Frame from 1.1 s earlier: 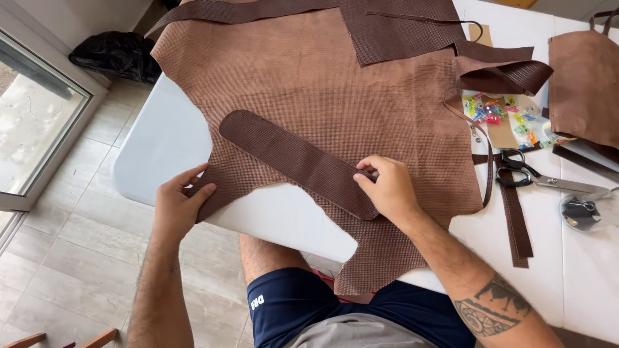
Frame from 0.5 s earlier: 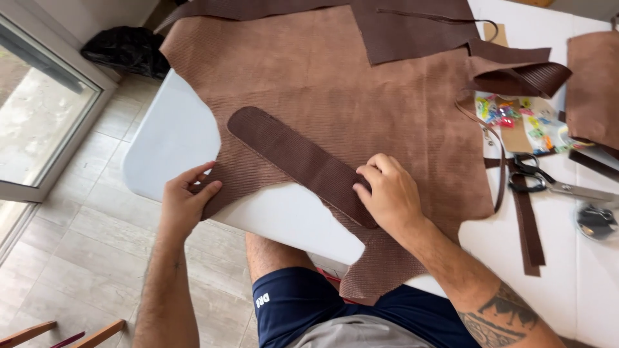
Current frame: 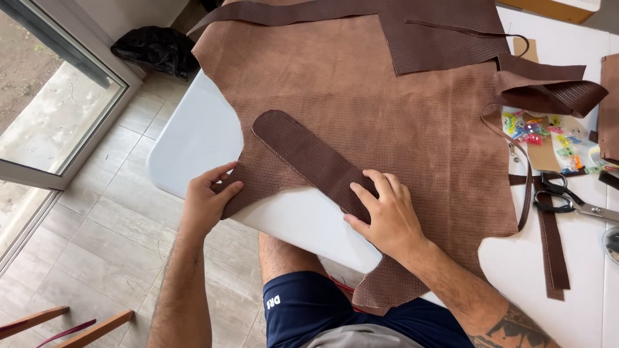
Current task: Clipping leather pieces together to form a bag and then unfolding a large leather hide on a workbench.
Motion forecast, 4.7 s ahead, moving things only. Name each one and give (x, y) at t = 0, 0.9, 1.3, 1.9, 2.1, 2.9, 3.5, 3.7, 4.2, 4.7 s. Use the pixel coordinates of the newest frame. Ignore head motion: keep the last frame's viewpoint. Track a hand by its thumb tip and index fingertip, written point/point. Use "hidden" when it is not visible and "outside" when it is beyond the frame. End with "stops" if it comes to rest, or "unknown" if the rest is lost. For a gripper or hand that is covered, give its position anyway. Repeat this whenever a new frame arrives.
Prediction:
dark brown leather strip with rounded ends: (322, 168) (331, 173) (338, 171) (341, 171) (338, 172) (330, 164) stops
left hand: (240, 184)/(233, 164) (233, 192)/(224, 168) (242, 207)/(242, 191) (240, 203)/(233, 190) (271, 189)/(264, 173) (333, 204)/(326, 166) (376, 220)/(366, 208) (374, 219)/(361, 204) (372, 288)/(365, 252) (384, 295)/(390, 272)
right hand: (348, 215)/(354, 187) (377, 231)/(385, 198) (384, 228)/(392, 199) (395, 233)/(398, 200) (408, 226)/(409, 199) (405, 221)/(409, 203) (382, 228)/(389, 204) (389, 218)/(391, 204) (399, 288)/(404, 265) (507, 262)/(519, 247)

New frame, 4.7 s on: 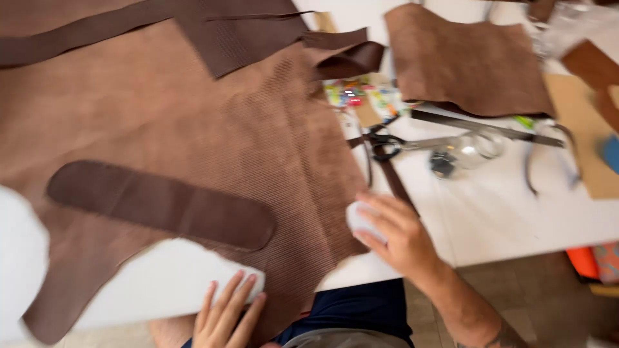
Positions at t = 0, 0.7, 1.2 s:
left hand: (261, 326)/(264, 294) (272, 294)/(246, 244) (259, 296)/(233, 248)
right hand: (355, 231)/(357, 213) (399, 126)/(395, 109) (370, 95)/(368, 98)

